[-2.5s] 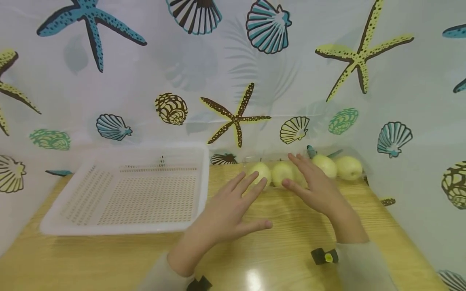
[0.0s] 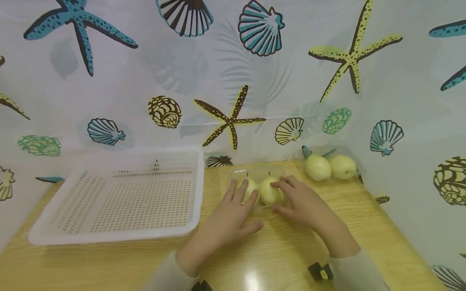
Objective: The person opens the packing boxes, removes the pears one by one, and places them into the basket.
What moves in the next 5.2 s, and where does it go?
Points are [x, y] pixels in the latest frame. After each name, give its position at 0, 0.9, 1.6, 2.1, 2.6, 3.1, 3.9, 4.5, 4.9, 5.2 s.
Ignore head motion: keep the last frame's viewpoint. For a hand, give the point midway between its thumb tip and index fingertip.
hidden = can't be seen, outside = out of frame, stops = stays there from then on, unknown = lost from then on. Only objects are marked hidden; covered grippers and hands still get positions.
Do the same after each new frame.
clear plastic clamshell box: [258, 189] [256, 204] [256, 214] [257, 215] [257, 215] [256, 215] [256, 218] stops
yellow pear: [248, 191] [244, 204] [245, 216] stops
yellow pear: [271, 191] [268, 203] [270, 215] [269, 219] stops
left hand: [261, 204] [255, 218] [253, 223] [257, 218] [260, 216] stops
right hand: [271, 194] [271, 209] [263, 213] [259, 215] stops

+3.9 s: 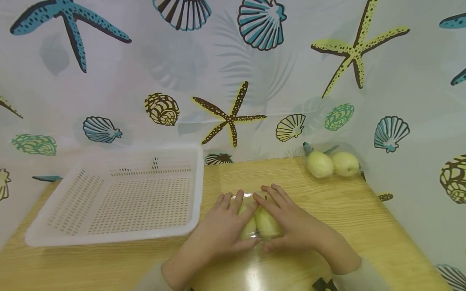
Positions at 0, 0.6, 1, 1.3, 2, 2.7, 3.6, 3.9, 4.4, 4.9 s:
clear plastic clamshell box: [257, 218] [256, 220] [256, 221] [257, 222] [259, 225] [258, 228] [259, 233] [260, 232] [264, 232] [269, 229]
left hand: [260, 214] [260, 213] [260, 215] [261, 214] [263, 217] [262, 218] [261, 221] [262, 221] [258, 206] [251, 188]
right hand: [259, 217] [257, 216] [256, 214] [257, 215] [259, 218] [255, 219] [265, 220] [271, 218] [274, 209] [285, 188]

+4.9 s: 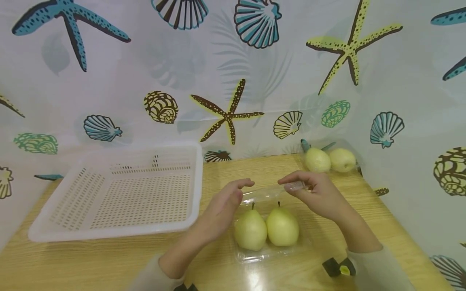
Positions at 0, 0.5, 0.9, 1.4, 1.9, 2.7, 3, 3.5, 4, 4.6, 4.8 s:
yellow pear: [250, 230] [250, 230] [250, 230] [250, 230] [250, 230] [250, 230] [253, 231] [253, 230] [253, 225] [253, 216] [240, 205]
left hand: [248, 184] [230, 172] [229, 171] [231, 175] [231, 182] [267, 214] [266, 227] [266, 231] [266, 228] [265, 218] [255, 208]
right hand: [282, 183] [283, 171] [285, 168] [279, 179] [279, 187] [268, 202] [267, 216] unknown

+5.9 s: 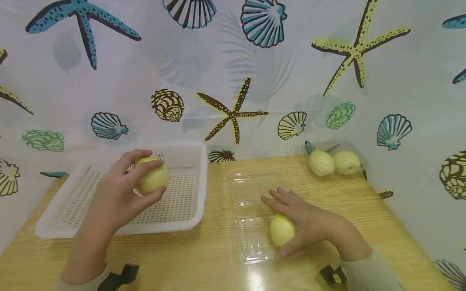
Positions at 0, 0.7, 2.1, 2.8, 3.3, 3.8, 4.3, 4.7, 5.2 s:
yellow pear: [151, 176] [113, 186] [104, 202] [98, 206] stops
left hand: [168, 176] [132, 183] [123, 202] [140, 185] [239, 216] [276, 232] [293, 227] [297, 221] [292, 222]

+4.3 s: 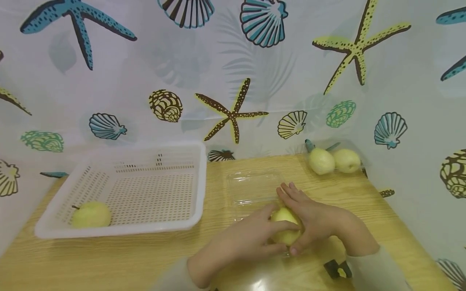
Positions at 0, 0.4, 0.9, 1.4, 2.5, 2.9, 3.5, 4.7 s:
yellow pear: [285, 226] [285, 226] [281, 230] [275, 230] [267, 229] [261, 225] [211, 198] [125, 180]
left hand: [293, 233] [296, 227] [291, 228] [285, 226] [274, 227] [268, 223] [222, 194] [141, 172]

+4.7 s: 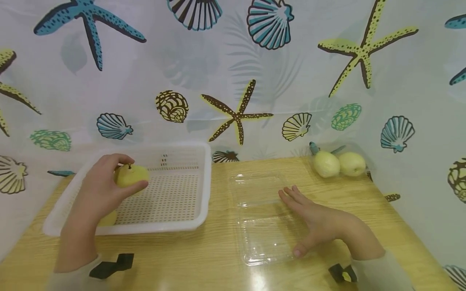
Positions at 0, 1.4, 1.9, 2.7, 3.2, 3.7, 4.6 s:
clear plastic clamshell box: [266, 217] [265, 212] hidden hidden [263, 214] [256, 211] [242, 193]
yellow pear: [132, 179] [127, 181] [131, 201] [130, 213] stops
left hand: [146, 171] [142, 172] [151, 194] [144, 209] [176, 185] [262, 228] [251, 209]

